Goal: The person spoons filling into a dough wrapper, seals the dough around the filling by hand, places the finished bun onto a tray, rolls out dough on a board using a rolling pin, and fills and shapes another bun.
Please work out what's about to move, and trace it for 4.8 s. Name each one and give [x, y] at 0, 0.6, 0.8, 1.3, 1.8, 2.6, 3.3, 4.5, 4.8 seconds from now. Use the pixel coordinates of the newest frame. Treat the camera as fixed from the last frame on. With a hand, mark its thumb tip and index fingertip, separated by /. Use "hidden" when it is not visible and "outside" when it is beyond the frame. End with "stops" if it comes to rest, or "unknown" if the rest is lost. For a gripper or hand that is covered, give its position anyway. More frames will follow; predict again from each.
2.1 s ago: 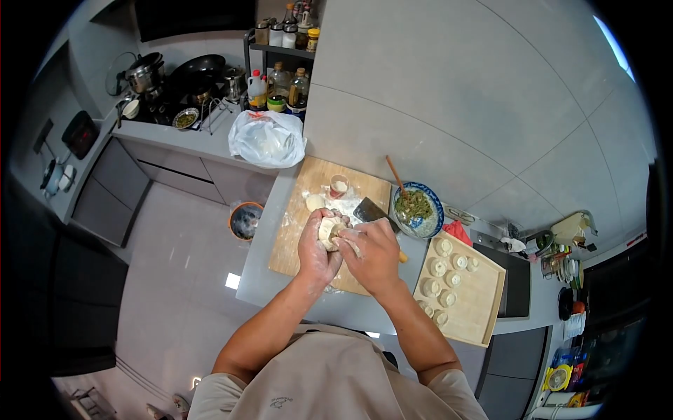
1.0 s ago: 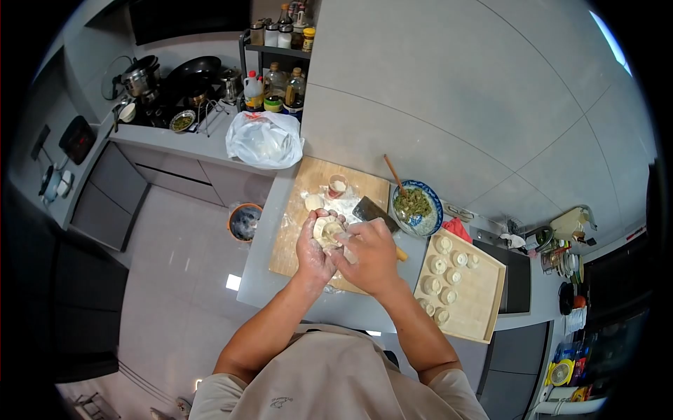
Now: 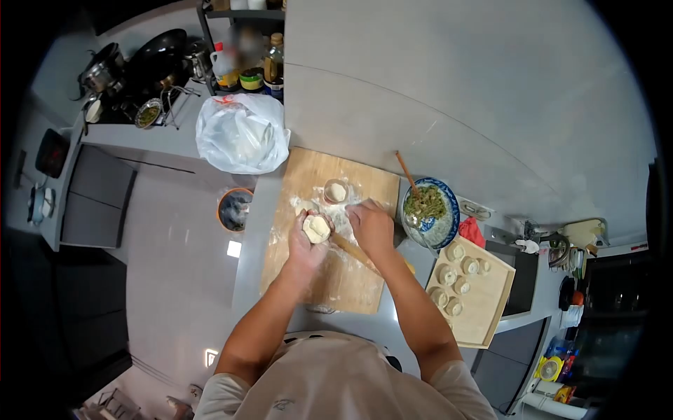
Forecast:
pleated filled dough bun: [317, 228] [314, 227] [316, 232] [310, 270] [305, 303] [315, 321] [325, 322] [322, 328] [328, 328]
left hand: [303, 211]/[309, 213] [301, 210]/[307, 212] [304, 214]/[312, 218] [304, 243]/[311, 246] [294, 272]/[303, 279] [305, 288]/[313, 294] [309, 292]/[320, 299] [305, 298]/[316, 307] [319, 296]/[328, 298]
right hand: [353, 214]/[352, 213] [342, 224]/[343, 220] [338, 228]/[334, 222] [324, 287]/[315, 276] [318, 335]/[312, 320] [334, 348]/[326, 342] [334, 340]/[332, 338] [345, 332]/[346, 330] [336, 332]/[330, 332]

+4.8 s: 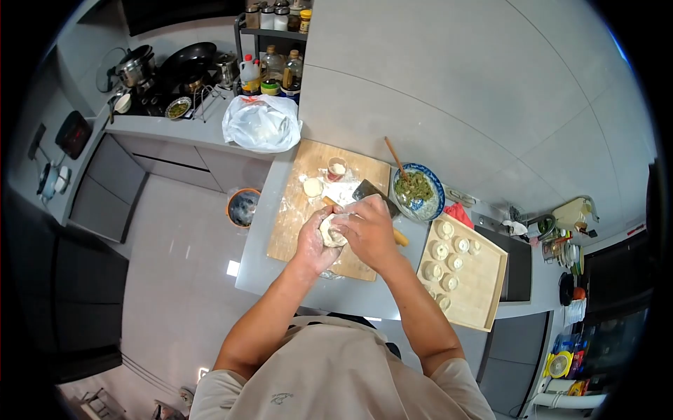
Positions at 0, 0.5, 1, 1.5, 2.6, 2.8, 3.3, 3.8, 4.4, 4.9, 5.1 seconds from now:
pleated filled dough bun: [332, 231] [334, 232] [340, 232] [342, 227] [329, 232] [323, 235] [297, 236] [278, 240] [274, 240] stops
left hand: [326, 208]/[333, 207] [326, 209]/[334, 209] [334, 213]/[340, 215] [335, 210]/[342, 211] [323, 211]/[330, 214] [321, 215]/[327, 218] [289, 216]/[297, 219] [272, 219]/[281, 224] [266, 222]/[279, 225] [267, 222]/[279, 224] [271, 214]/[285, 216]
right hand: [340, 229]/[335, 221] [345, 227]/[341, 218] [352, 244]/[348, 239] [348, 238]/[348, 232] [346, 247]/[340, 240] [335, 250]/[330, 243] [311, 246]/[314, 241] [292, 248]/[296, 237] [294, 251]/[289, 240] [290, 245]/[282, 231] [286, 243]/[279, 230]

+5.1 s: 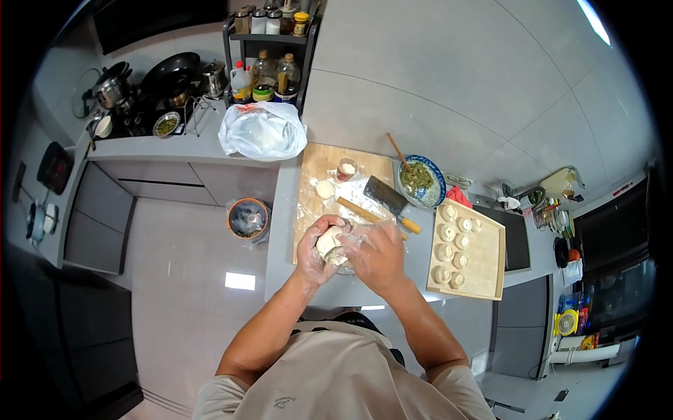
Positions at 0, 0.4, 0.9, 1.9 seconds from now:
pleated filled dough bun: [331, 245] [336, 245] [343, 248] [355, 226]
left hand: [321, 224]/[337, 224] [324, 219]/[342, 218] [329, 219]/[349, 225] [337, 200]/[364, 210]
right hand: [349, 249]/[345, 239] [350, 249]/[346, 242] [355, 251]/[351, 245] [360, 238]/[352, 215]

